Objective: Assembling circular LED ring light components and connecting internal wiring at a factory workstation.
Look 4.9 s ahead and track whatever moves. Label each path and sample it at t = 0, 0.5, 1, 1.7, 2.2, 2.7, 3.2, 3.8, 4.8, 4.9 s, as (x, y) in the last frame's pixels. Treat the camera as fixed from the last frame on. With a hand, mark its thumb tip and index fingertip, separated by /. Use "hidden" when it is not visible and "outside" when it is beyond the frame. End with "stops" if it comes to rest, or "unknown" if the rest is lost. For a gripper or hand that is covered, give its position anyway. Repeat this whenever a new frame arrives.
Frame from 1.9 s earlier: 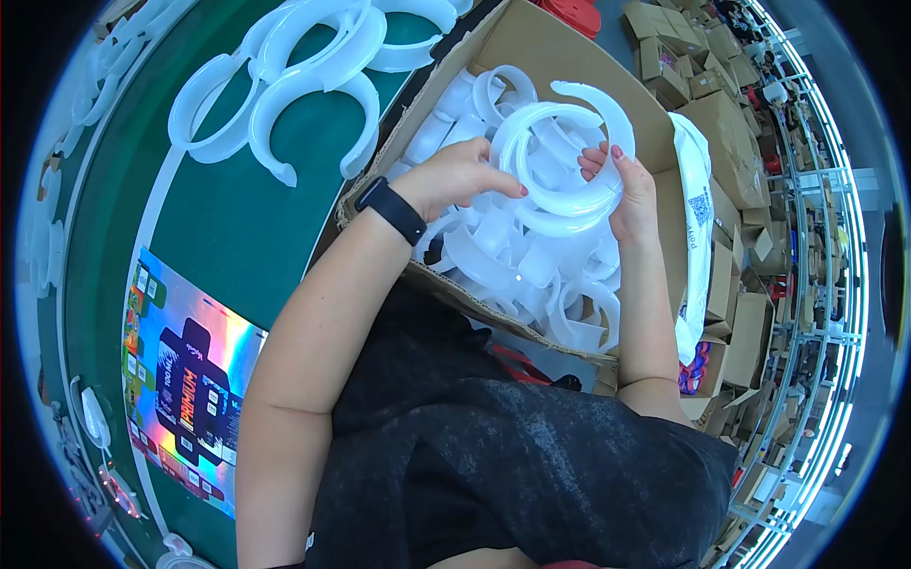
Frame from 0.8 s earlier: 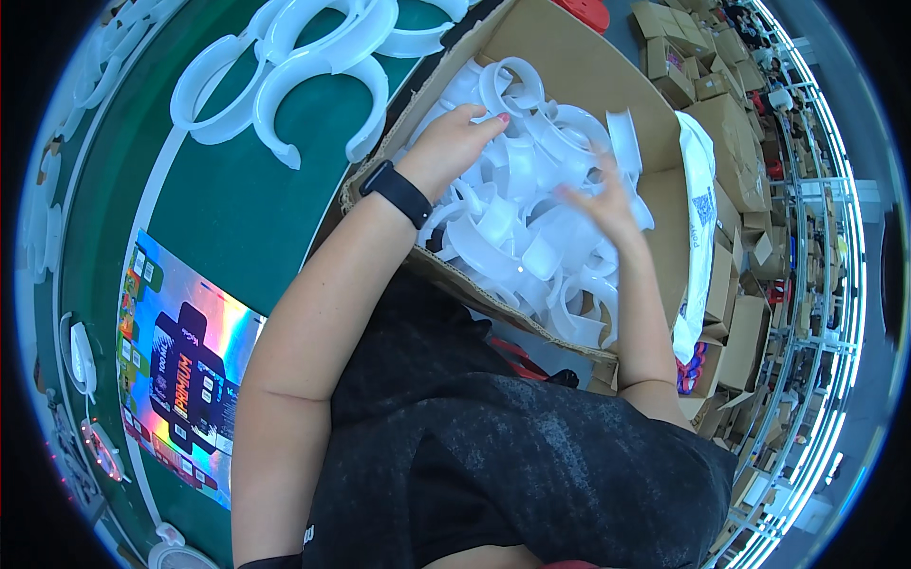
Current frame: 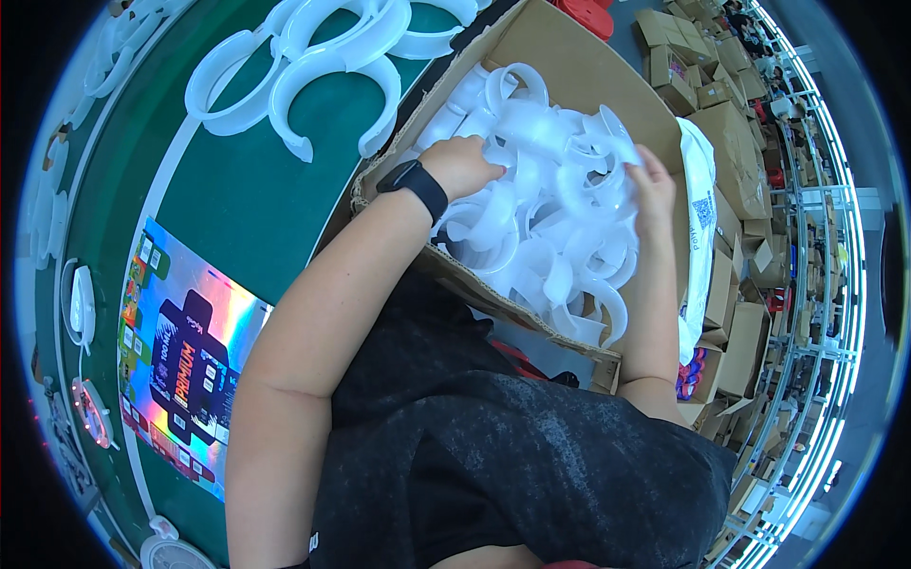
C-shaped LED ring base with red lights: (93, 413) (93, 413) (93, 413) (93, 413) (93, 413) (93, 413) (70, 322) (92, 447) (187, 477) (188, 473)
white C-shaped housing with display panel: (78, 304) (78, 304) (78, 304) (78, 304) (78, 304) (78, 304) (95, 160) (80, 346) (176, 316) (176, 316)
left hand: (502, 167)/(477, 152) (477, 112)/(456, 104) (485, 132)/(463, 123) (546, 192)/(530, 163) (516, 149)/(503, 134) (326, 130)/(315, 92) (121, 258)/(105, 261) (146, 428)/(122, 426) (225, 439)/(204, 423) (224, 431)/(210, 419)
right hand: (625, 163)/(632, 146) (609, 154)/(634, 131) (483, 201)/(485, 193) (656, 140)/(652, 125) (638, 153)/(643, 139) (445, 49)/(431, 4) (155, 136)/(146, 123) (117, 221)/(87, 193) (239, 420)/(213, 410) (239, 422)/(214, 414)

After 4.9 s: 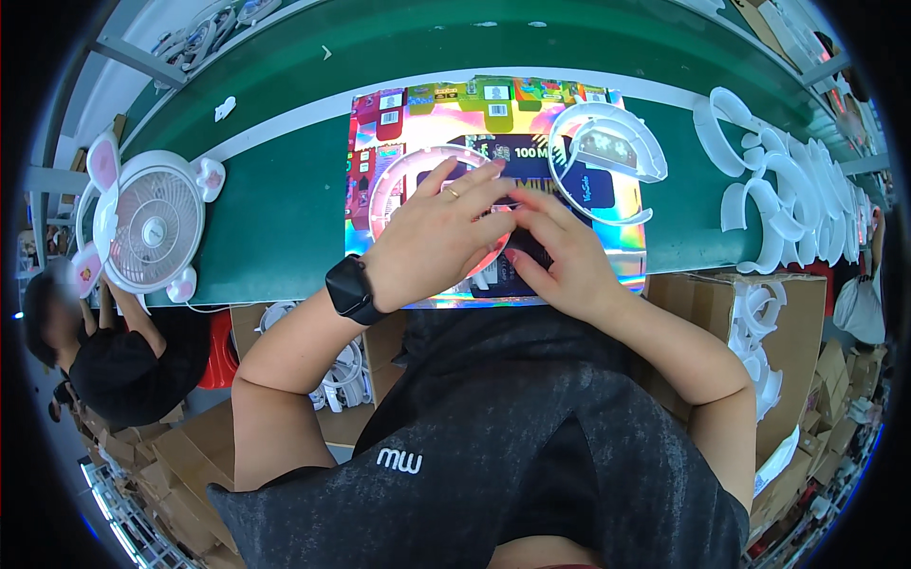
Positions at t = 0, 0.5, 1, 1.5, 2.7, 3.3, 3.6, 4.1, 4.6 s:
C-shaped LED ring base with red lights: (438, 211) (469, 227) (459, 216) (459, 211) (455, 212) (478, 203) (495, 200) stops
translucent white curved diffuser cover: (752, 225) (752, 225) (752, 225) (752, 225) (752, 225) (749, 215) (732, 224) (615, 263) (512, 186)
left hand: (479, 238)/(496, 219) (502, 238)/(484, 238) (491, 221)/(479, 216) (490, 226)/(486, 218) (489, 220)/(521, 199) (504, 182)/(521, 168) (548, 172)/(550, 121) (587, 228)/(590, 152) (464, 265)/(412, 164)
right hand: (513, 256)/(510, 224) (526, 257)/(529, 233) (514, 239)/(515, 226) (518, 234)/(518, 225) (516, 250)/(521, 228) (733, 180)/(756, 170) (724, 241)/(734, 234) (658, 338)/(645, 317) (540, 269)/(507, 246)

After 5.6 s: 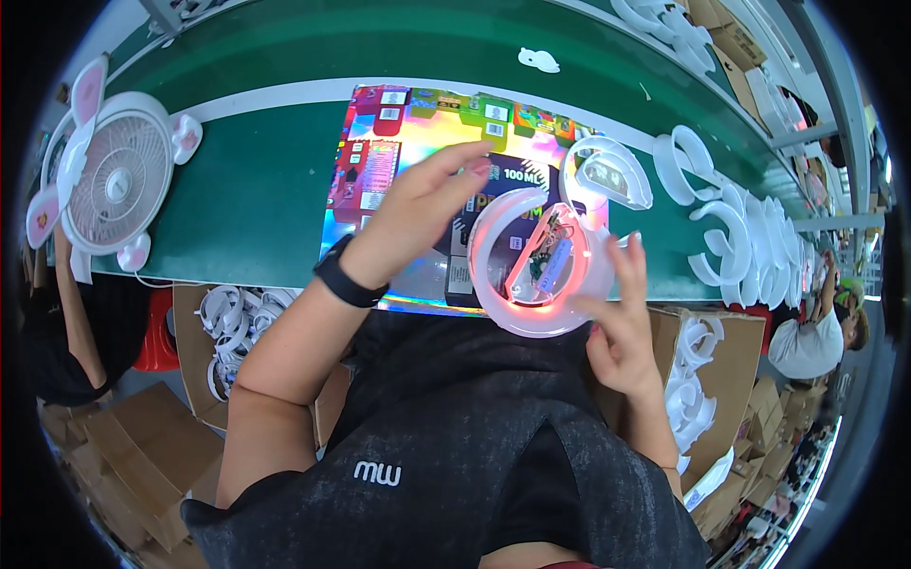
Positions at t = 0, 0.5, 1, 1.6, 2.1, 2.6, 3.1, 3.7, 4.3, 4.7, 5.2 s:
C-shaped LED ring base with red lights: (541, 259) (543, 268) (552, 271) (552, 273) (559, 296) (615, 291) (641, 311) (652, 269) (664, 69) stops
translucent white curved diffuser cover: (541, 265) (560, 269) (573, 270) (572, 281) (583, 317) (649, 314) (670, 332) (664, 276) (663, 71) stops
left hand: (474, 164)/(486, 145) (521, 164)/(552, 188) (527, 222)/(535, 178) (515, 211)/(510, 178) (529, 237)/(514, 209) (519, 214)/(528, 196) (548, 246)/(537, 211) (520, 220)/(519, 210) (498, 105)/(482, 76) (532, 169)/(529, 137) (297, 53)/(280, 29)
right hand: (595, 322)/(567, 292) (583, 268)/(584, 247) (584, 282)/(604, 241) (579, 272)/(585, 236) (580, 266)/(587, 238) (615, 247)/(603, 223) (609, 256)/(608, 229) (644, 223)/(612, 215) (568, 177)/(583, 161) (574, 188)/(582, 168) (569, 185)/(576, 166)

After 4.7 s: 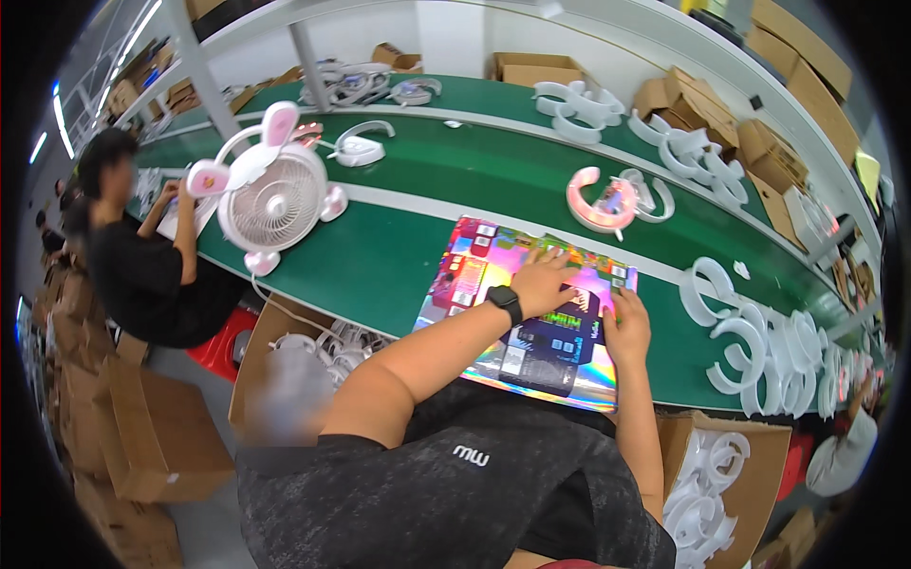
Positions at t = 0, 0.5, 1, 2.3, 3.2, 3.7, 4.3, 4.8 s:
C-shaped LED ring base with red lights: (306, 137) (306, 137) (306, 137) (452, 158) (523, 305) (526, 317) stops
white C-shaped housing with display panel: (363, 145) (363, 145) (381, 156) (545, 230) (616, 321) stops
left hand: (575, 294)/(576, 269) (414, 175)/(403, 151) (417, 159)/(409, 153) (454, 190)/(456, 179) (524, 367)/(529, 345) (529, 335)/(527, 333) (527, 338)/(539, 328) (531, 339)/(538, 334)
right hand: (607, 311)/(615, 295) (603, 308)/(610, 293) (606, 309)/(611, 295) (531, 262)/(542, 246) (554, 359)/(556, 341) (544, 361)/(549, 346) (542, 351)/(545, 345) (545, 351)/(547, 348)

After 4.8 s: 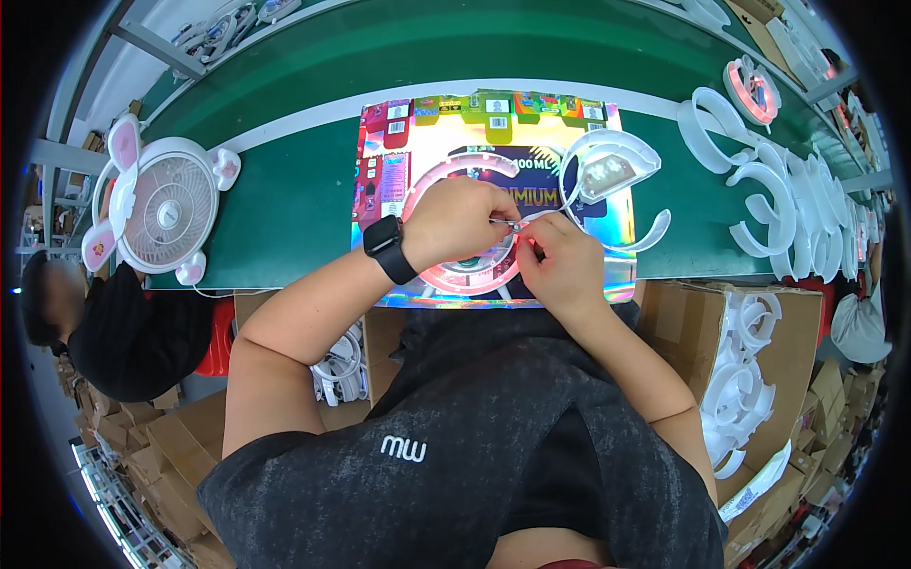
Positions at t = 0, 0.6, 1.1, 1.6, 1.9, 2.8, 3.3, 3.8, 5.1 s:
C-shaped LED ring base with red lights: (463, 225) (464, 225) (471, 222) (491, 196) (472, 197) (416, 216) (503, 229) (513, 242) (512, 258)
translucent white curved diffuser cover: (712, 129) (712, 129) (712, 129) (684, 97) (597, 118) (454, 204) (515, 226) (520, 245) (518, 258)
left hand: (504, 229)/(511, 220) (501, 229)/(505, 221) (501, 230)/(499, 219) (541, 173)/(531, 145) (473, 238)/(451, 147) (480, 266)/(435, 168) (513, 205)/(483, 146) (518, 171)/(514, 172) (541, 181)/(536, 193)
right hand: (525, 241)/(526, 238) (529, 252)/(527, 238) (533, 254)/(534, 239) (689, 128)/(691, 116) (637, 188)/(633, 156) (532, 263)/(522, 248) (605, 214)/(606, 195) (578, 214)/(577, 211) (565, 193)/(569, 211)

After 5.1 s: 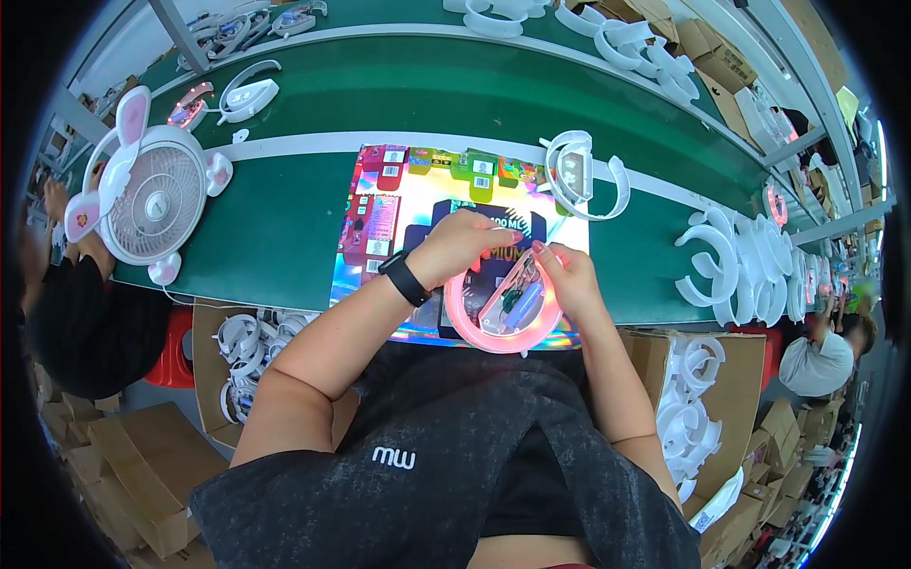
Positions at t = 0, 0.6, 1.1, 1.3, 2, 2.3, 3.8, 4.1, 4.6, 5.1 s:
C-shaped LED ring base with red lights: (504, 292) (537, 233) (557, 161) (570, 81) stops
white C-shaped housing with display panel: (584, 175) (584, 175) (607, 138) (658, 109) stops
translucent white curved diffuser cover: (503, 294) (535, 232) (555, 158) (569, 77) stops
C-shaped LED ring base with red lights: (191, 107) (191, 107) (191, 107) (191, 107) (246, 95) (270, 93) (437, 238) (458, 269) (473, 276) (478, 266)
white C-shaped housing with display panel: (249, 94) (249, 94) (249, 94) (249, 94) (249, 94) (249, 94) (582, 207) (554, 227) (563, 216) (563, 216)
left hand: (514, 235)/(506, 245) (490, 229)/(495, 226) (486, 228)/(484, 225) (483, 231)/(484, 230) (252, 116)/(241, 103) (292, 105)/(272, 89) (451, 300)/(446, 279) (462, 286)/(477, 261) (494, 286)/(474, 279) (494, 269)/(487, 258)
right hand: (532, 247)/(533, 264) (573, 248)/(568, 225) (603, 167)/(590, 162) (564, 164)/(575, 150) (535, 187)/(545, 172) (535, 185)/(544, 171) (631, 184)/(637, 176) (593, 216)/(601, 200) (501, 298)/(508, 275) (509, 278)/(510, 270)

